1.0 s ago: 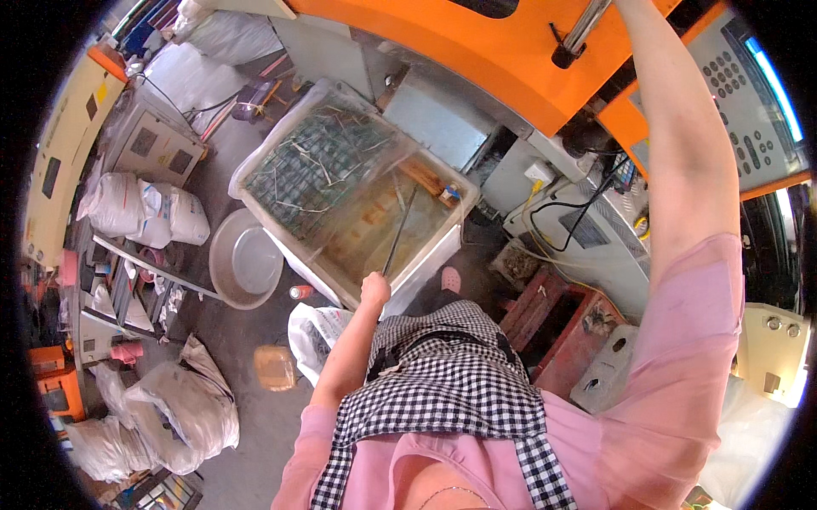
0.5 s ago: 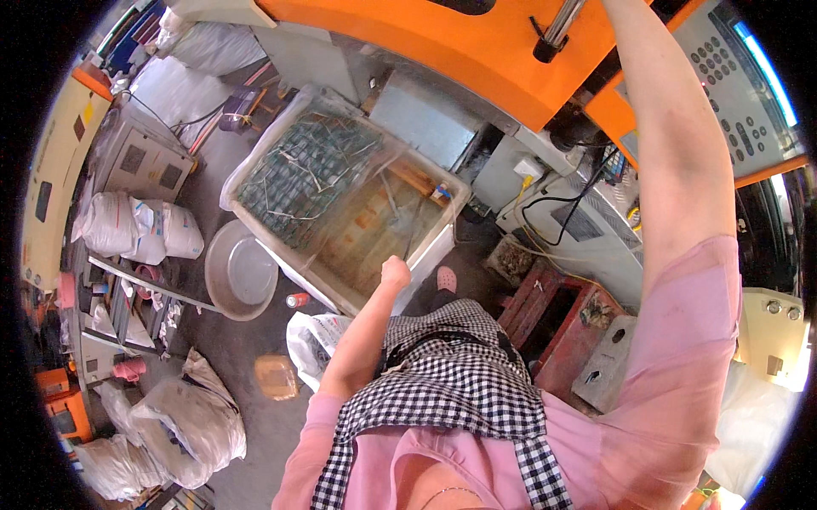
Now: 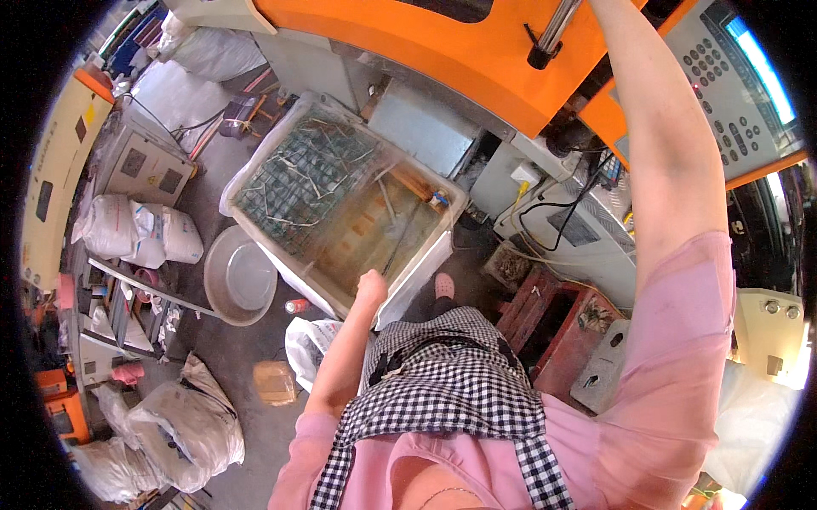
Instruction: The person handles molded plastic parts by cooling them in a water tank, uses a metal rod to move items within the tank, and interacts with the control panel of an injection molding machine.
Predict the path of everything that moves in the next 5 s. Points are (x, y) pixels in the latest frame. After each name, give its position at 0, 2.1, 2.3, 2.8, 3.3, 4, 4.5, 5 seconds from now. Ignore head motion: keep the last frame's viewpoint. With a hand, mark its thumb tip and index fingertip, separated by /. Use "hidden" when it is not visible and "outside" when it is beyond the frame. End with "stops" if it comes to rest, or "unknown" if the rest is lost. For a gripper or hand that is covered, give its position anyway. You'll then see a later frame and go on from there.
long thin metal rod: (401, 237) (337, 296) (334, 290) (343, 273) stops
gray plastic ring part with curved handle: hidden (421, 185) (418, 184) (393, 193) (362, 220) (333, 248) (310, 265) (312, 281)
left hand: (389, 282)/(387, 282) (382, 349)/(378, 353) (382, 357)/(375, 359) (397, 274)/(389, 266) (390, 247)/(381, 238) (364, 263)/(354, 252) (350, 286)/(336, 268) (346, 296)/(340, 294)
right hand: outside (434, 183)/(443, 180) (431, 184)/(437, 184) (415, 194)/(420, 196) (381, 237)/(383, 233) (362, 253)/(361, 233) (349, 270)/(334, 240) (352, 285)/(341, 254)

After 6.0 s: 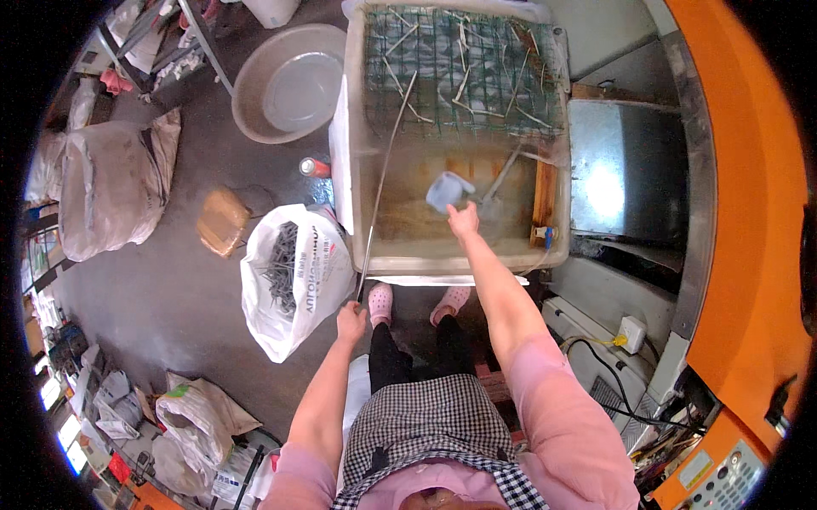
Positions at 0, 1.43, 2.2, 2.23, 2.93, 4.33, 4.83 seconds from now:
long thin metal rod: (380, 185) (408, 221) (494, 268) (493, 269) (501, 252) (480, 238) (477, 244)
gray plastic ring part with curved handle: (447, 193) (452, 184) (464, 185) (465, 185) (477, 170) (444, 152) (437, 155)
left hand: (367, 311)/(359, 305) (405, 357)/(398, 362) (414, 365)/(406, 361) (415, 367)/(407, 362) (418, 362)/(410, 360) stops
right hand: (451, 206)/(468, 205) (404, 315)/(410, 300) (525, 367)/(533, 348) (525, 365)/(533, 345) (529, 348)/(537, 328) (515, 316)/(519, 300) (519, 323)/(521, 306)

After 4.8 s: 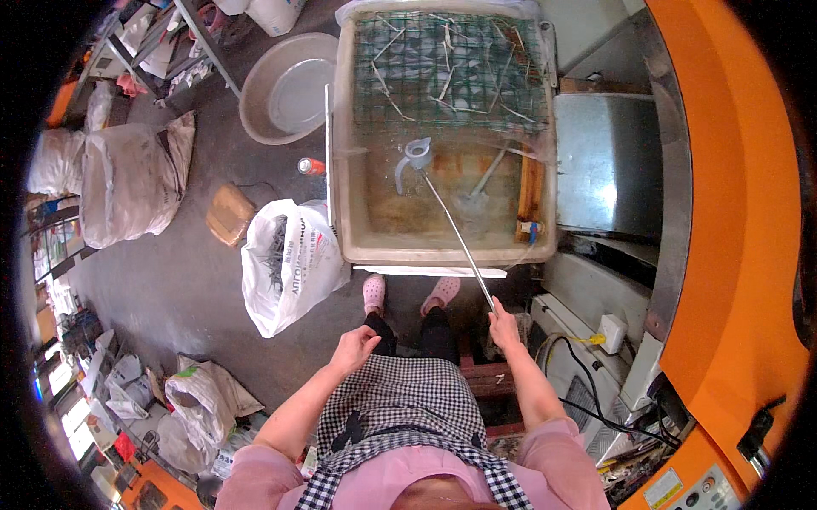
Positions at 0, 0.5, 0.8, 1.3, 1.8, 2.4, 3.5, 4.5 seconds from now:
long thin metal rod: (460, 238) (464, 239) (452, 225) (459, 221) (459, 235) (453, 204) (446, 192) (366, 253)
left hand: (377, 339)/(372, 337) (376, 340)/(371, 339) (369, 342)/(365, 340) (363, 343)/(359, 341) (362, 348)/(359, 347) (360, 342)/(358, 343) (356, 344)/(353, 343) (334, 328)/(333, 325)
right hand: (492, 316)/(496, 299) (505, 328)/(509, 309) (486, 295)/(490, 279) (494, 288)/(497, 273) (498, 310)/(502, 292) (463, 245)/(468, 233) (457, 248)/(460, 237) (384, 294)/(384, 293)

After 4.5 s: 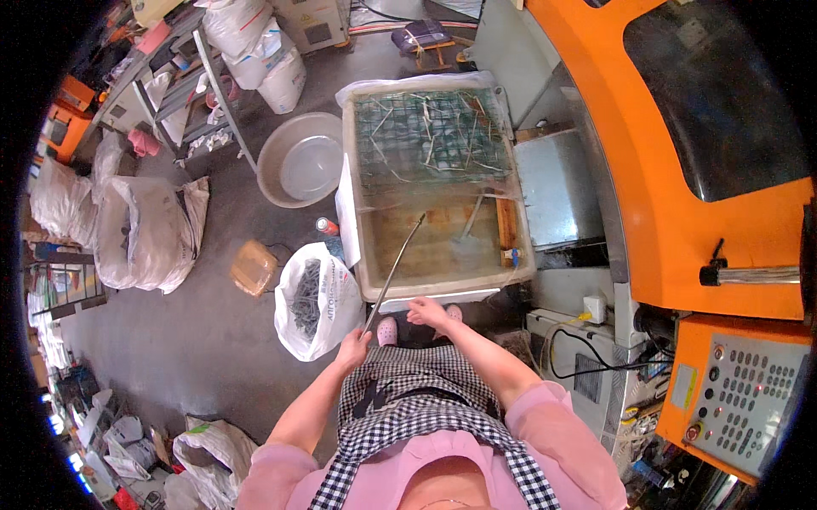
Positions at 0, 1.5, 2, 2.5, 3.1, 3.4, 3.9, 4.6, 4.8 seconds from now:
long thin metal rod: (392, 273) (465, 222) (465, 224) (432, 252) (347, 310) (335, 306) (326, 314) (330, 297) (328, 293)
left hand: (371, 335)/(368, 336) (427, 337)/(416, 332) (418, 345)/(409, 340) (444, 302)/(449, 313) (336, 358)/(336, 357) (323, 364)/(323, 361) (318, 370)/(319, 367) (320, 359)/(316, 354) (320, 359)/(316, 353)
right hand: (409, 303)/(408, 306) (481, 269)/(483, 263) (483, 267)/(484, 262) (432, 278)/(428, 284) (487, 260)/(493, 248) (653, 212)/(675, 204) (761, 252)/(788, 268) (744, 222)/(756, 249) (743, 219)/(754, 244)

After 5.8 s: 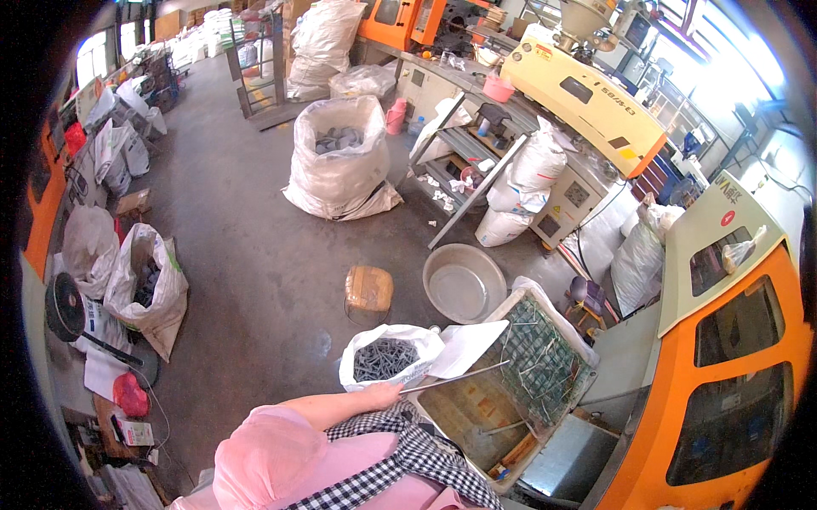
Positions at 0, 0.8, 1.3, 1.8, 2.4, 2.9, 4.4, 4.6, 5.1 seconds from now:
long thin metal rod: (453, 377) (453, 381) (455, 382) (460, 380) (470, 399) (470, 399) (493, 411) (496, 407) (530, 443)
left hand: (402, 400)/(397, 391) (403, 400)/(399, 392) (404, 401)/(399, 394) (396, 397)/(397, 387) (408, 401)/(408, 395) (411, 401)/(410, 395) (438, 413)/(435, 407) (450, 418)/(446, 413) (478, 466)/(485, 456)
right hand: (685, 508)/outside (683, 507)/outside (682, 507)/outside (671, 508)/outside outside outside outside (589, 476)/(603, 482) (495, 453)/(489, 453)

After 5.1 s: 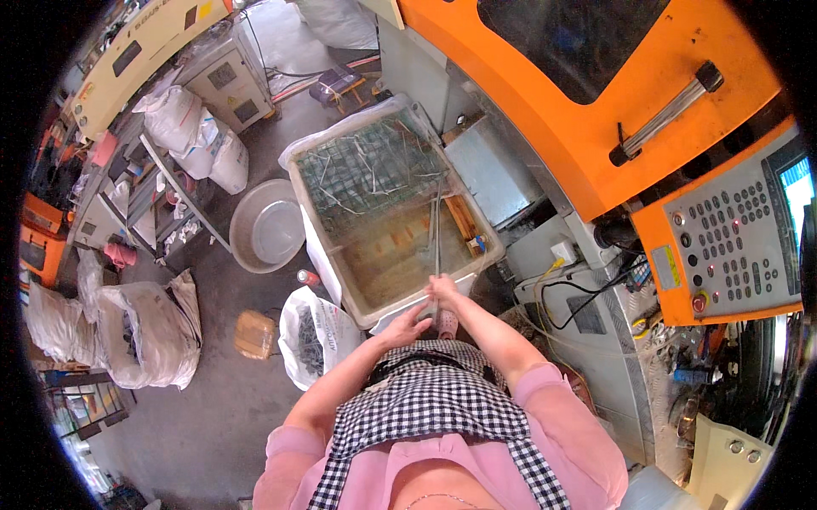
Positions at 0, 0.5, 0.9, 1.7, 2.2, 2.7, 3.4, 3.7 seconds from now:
long thin metal rod: (438, 236) (496, 231) (482, 206) (491, 203) (498, 203) (499, 205) (501, 202) (511, 200)
left hand: (431, 317)/(426, 300) (353, 355)/(349, 355) (366, 366)/(367, 376) (370, 371)/(373, 379) (367, 383)/(364, 381) (364, 376)/(363, 377) stops
right hand: (437, 273)/(435, 279) (507, 282)/(509, 285) (510, 263)/(514, 263) (525, 247)/(527, 247) (521, 246)/(523, 246) (523, 248)/(526, 248) (528, 247)/(531, 245) (533, 249)/(536, 249)

